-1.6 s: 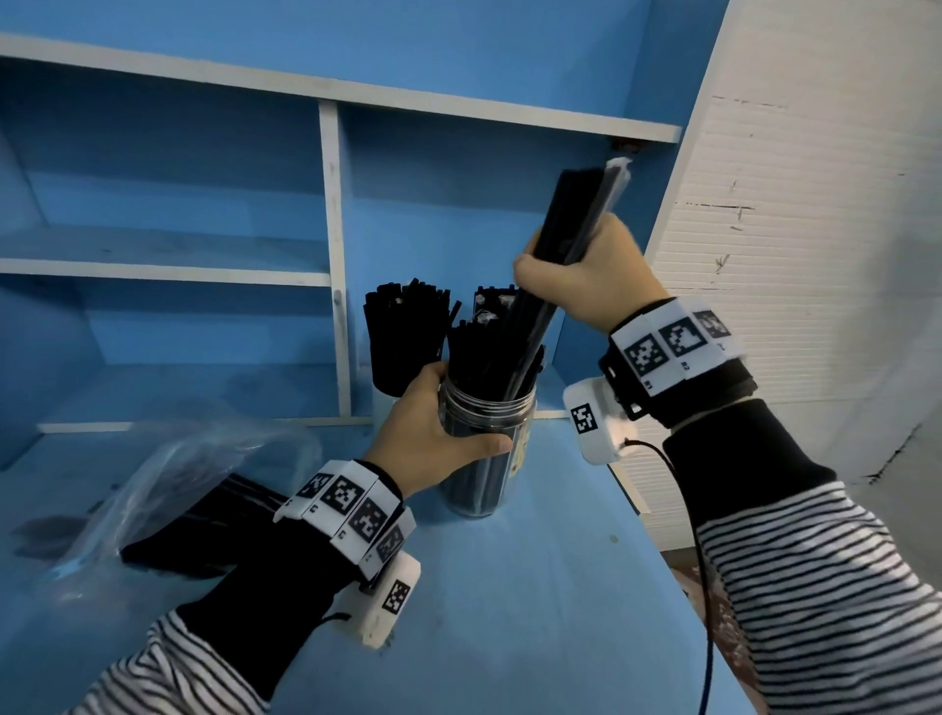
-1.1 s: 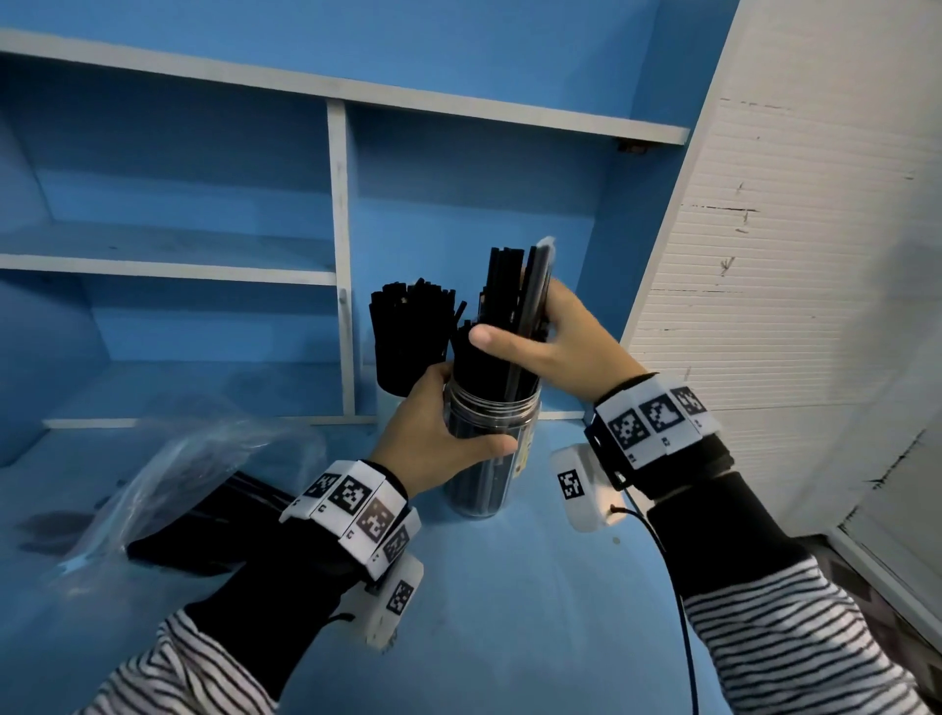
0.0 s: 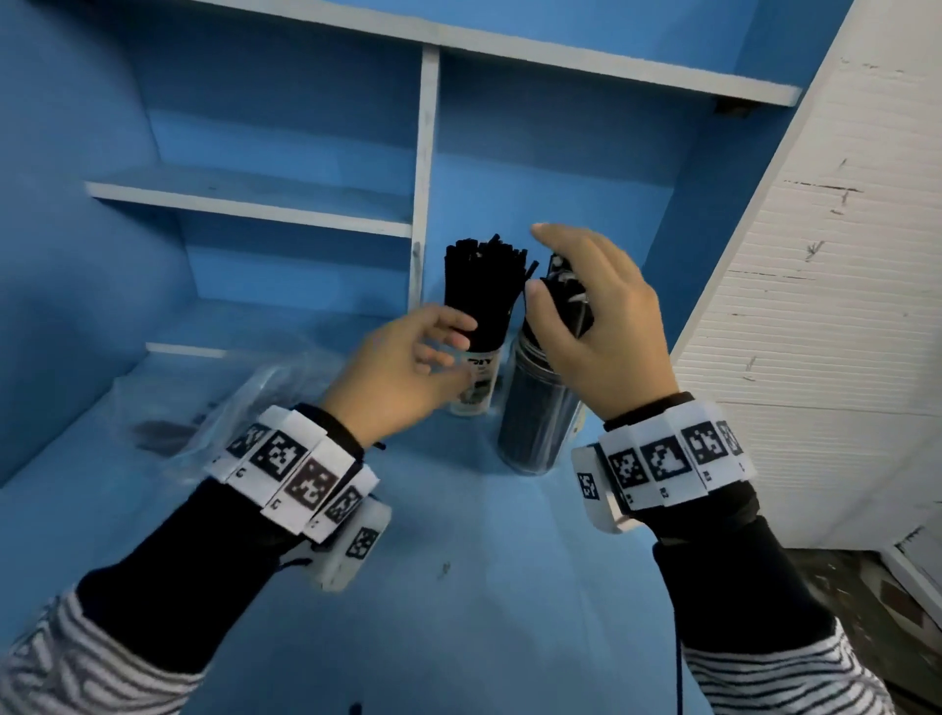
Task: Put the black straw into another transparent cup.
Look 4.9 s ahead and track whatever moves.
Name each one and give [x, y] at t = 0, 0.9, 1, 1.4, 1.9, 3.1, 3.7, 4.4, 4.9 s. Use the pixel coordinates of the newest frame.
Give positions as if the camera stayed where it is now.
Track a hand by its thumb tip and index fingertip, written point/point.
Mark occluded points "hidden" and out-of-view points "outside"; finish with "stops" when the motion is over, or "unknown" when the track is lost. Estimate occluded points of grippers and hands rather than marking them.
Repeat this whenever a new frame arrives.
clear plastic bag: [235, 410] [271, 407] [269, 408] [270, 410] [275, 411] [258, 416] stops
thick bunch of black straws: hidden [293, 446] [294, 443] [299, 440] [318, 424] [435, 368] [418, 433] [467, 382] [620, 218]
left hand: [477, 372]/[477, 323] [258, 392]/[300, 363] [257, 393]/[301, 360] [255, 396]/[290, 354] [258, 405]/[298, 365] [481, 371]/[436, 412] [469, 421]/[456, 442] [510, 455]/[467, 472] [582, 403]/[521, 320]
right hand: [537, 278]/[538, 232] [298, 464]/[279, 423] [298, 461]/[277, 422] [310, 452]/[289, 432] [335, 429]/[300, 417] [442, 269]/[433, 227] [397, 357]/[388, 331] [407, 391]/[405, 336] [570, 209]/[593, 229]

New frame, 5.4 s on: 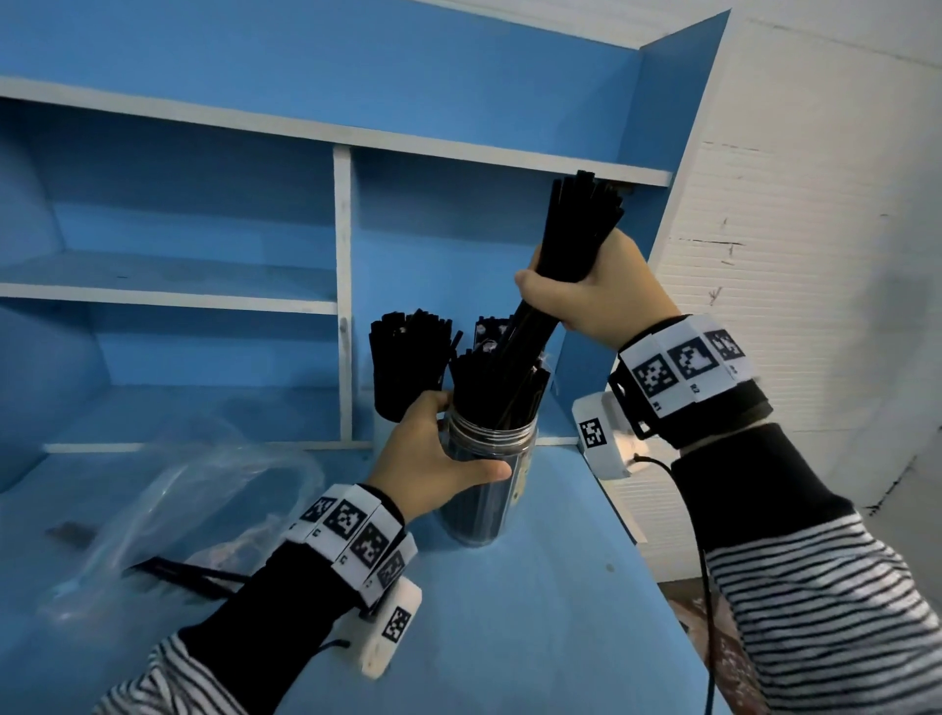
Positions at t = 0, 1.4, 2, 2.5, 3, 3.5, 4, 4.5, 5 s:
clear plastic jar: [483, 481] [502, 513] [500, 518] [499, 515] [505, 516] [501, 521] [495, 517] [460, 532] [460, 532]
clear plastic bag: [177, 523] [177, 523] [177, 523] [177, 523] [177, 523] [177, 523] [177, 523] [177, 523] [210, 524]
thick bunch of black straws: [549, 295] [575, 289] [571, 310] [552, 314] [551, 359] [525, 384] [501, 416] hidden hidden
left hand: [512, 470]/[465, 401] [539, 453]/[516, 391] [512, 462]/[513, 405] [507, 470]/[522, 415] [540, 478]/[504, 384] [545, 490]/[491, 393] [535, 498]/[482, 411] [459, 483]/[435, 404] [156, 538]/[196, 501]
right hand: [522, 271]/[541, 287] [533, 281]/[556, 306] [530, 300]/[546, 320] [511, 310]/[526, 330] [502, 364]/[504, 344] [510, 342]/[501, 302] [522, 382]/[498, 367] [513, 371]/[505, 330] [230, 570]/[208, 571]

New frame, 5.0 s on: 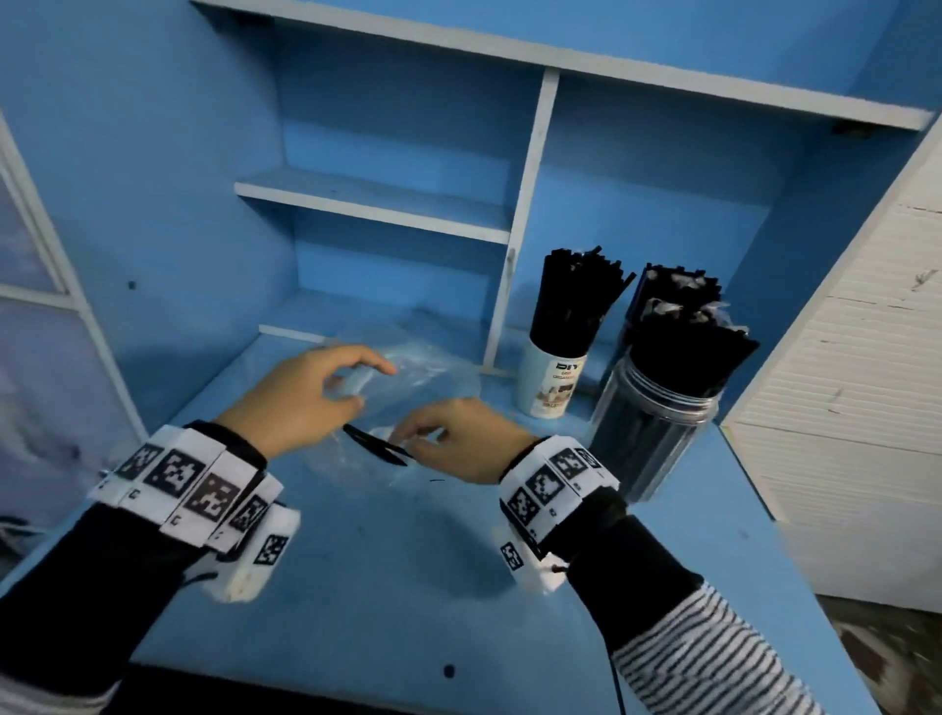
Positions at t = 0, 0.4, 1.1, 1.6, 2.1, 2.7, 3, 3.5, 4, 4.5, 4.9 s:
clear plastic jar: [648, 433] [648, 433] [648, 433] [648, 433] [648, 433] [648, 433] [648, 433] [648, 433] [686, 437] stops
clear plastic bag: [395, 405] [392, 391] [409, 412] [370, 400] stops
thin bunch of black straws: [377, 445] [384, 440] [455, 378] [531, 361] [519, 412] [578, 392] [547, 449] [623, 390] [862, 245] [833, 226] [806, 260]
left hand: [366, 404]/[401, 379] [369, 387]/[397, 361] [432, 396]/[447, 342] [548, 348]/[520, 393] [531, 415]/[519, 461] [587, 440]/[557, 450] [568, 456]/[561, 481] [648, 474]/[623, 462] [727, 433]/[683, 328] [738, 393]/[692, 335] [725, 430]/[693, 332]
right hand: [413, 444]/[394, 441] [394, 448]/[377, 451] [494, 365]/[473, 373] [538, 303]/[522, 274] [523, 351]/[514, 304] [585, 316]/[601, 252] [537, 381]/[529, 343] [576, 367]/[599, 386] [797, 217]/[842, 280] [756, 220]/[804, 268] [729, 257]/[783, 308]

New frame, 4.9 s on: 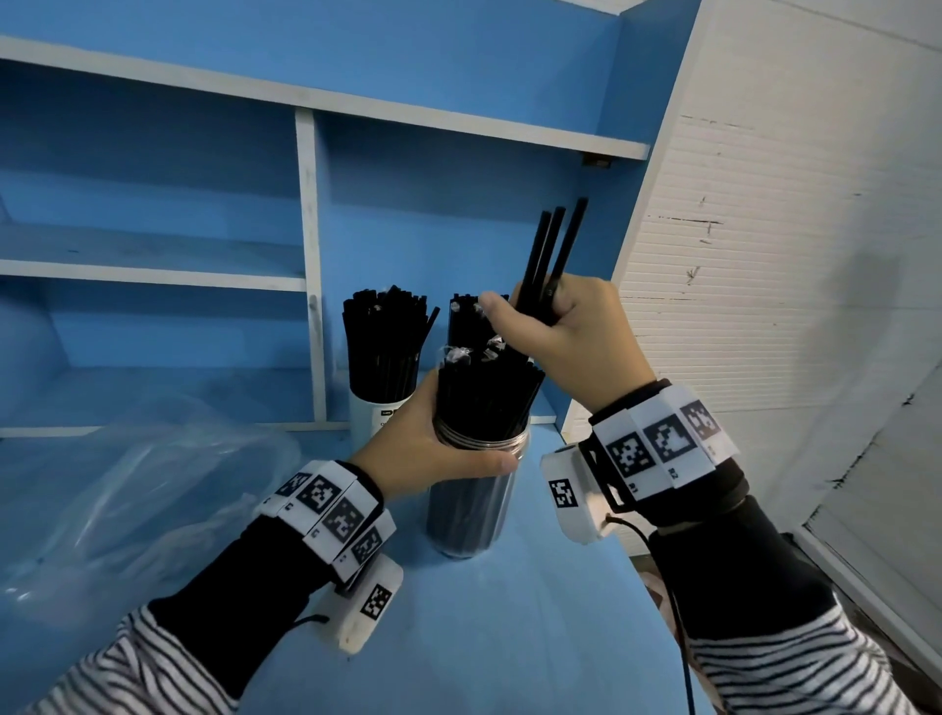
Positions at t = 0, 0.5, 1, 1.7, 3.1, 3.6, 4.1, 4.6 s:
clear plastic jar: [473, 494] [474, 495] [474, 495] [475, 495] [478, 495] [478, 495] [479, 494] [497, 488]
thin bunch of black straws: [537, 295] [536, 300] [516, 306] [518, 299] [518, 329] [512, 361] hidden hidden
left hand: [521, 462]/[487, 364] [517, 462]/[485, 368] [522, 467]/[486, 372] [520, 431]/[486, 370] [509, 435]/[482, 369] [511, 431]/[476, 370] [509, 454]/[462, 372] [474, 469]/[459, 394]
right hand: [483, 295]/[542, 337] [511, 290]/[515, 259] [501, 299]/[502, 299] [502, 288]/[505, 287] [515, 353]/[518, 366] [525, 343]/[509, 307] [502, 412]/[519, 333] [502, 444]/[526, 379]

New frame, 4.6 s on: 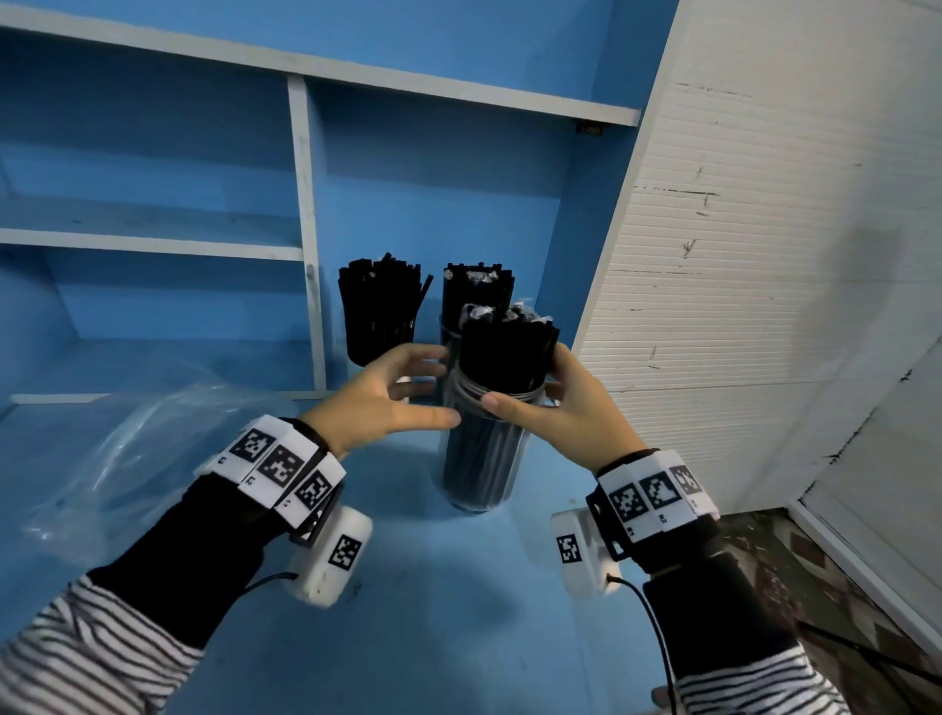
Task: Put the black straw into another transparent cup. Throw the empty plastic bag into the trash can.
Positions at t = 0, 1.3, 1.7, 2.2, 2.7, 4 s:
clear plastic jar: [487, 445] [525, 371] stops
clear plastic bag: [140, 464] [140, 464] [195, 461] [216, 404] [288, 352] [276, 356]
left hand: [464, 424]/[451, 357] [398, 375]/[363, 330] [199, 413]/[215, 383] [165, 384]/[137, 349] [245, 371]/[240, 329] [251, 379]/[214, 279]
right hand: [490, 400]/[516, 342] [540, 335]/[593, 320] [347, 416]/[356, 424] [248, 388]/[303, 333] [303, 344]/[288, 316] [309, 338]/[308, 275]

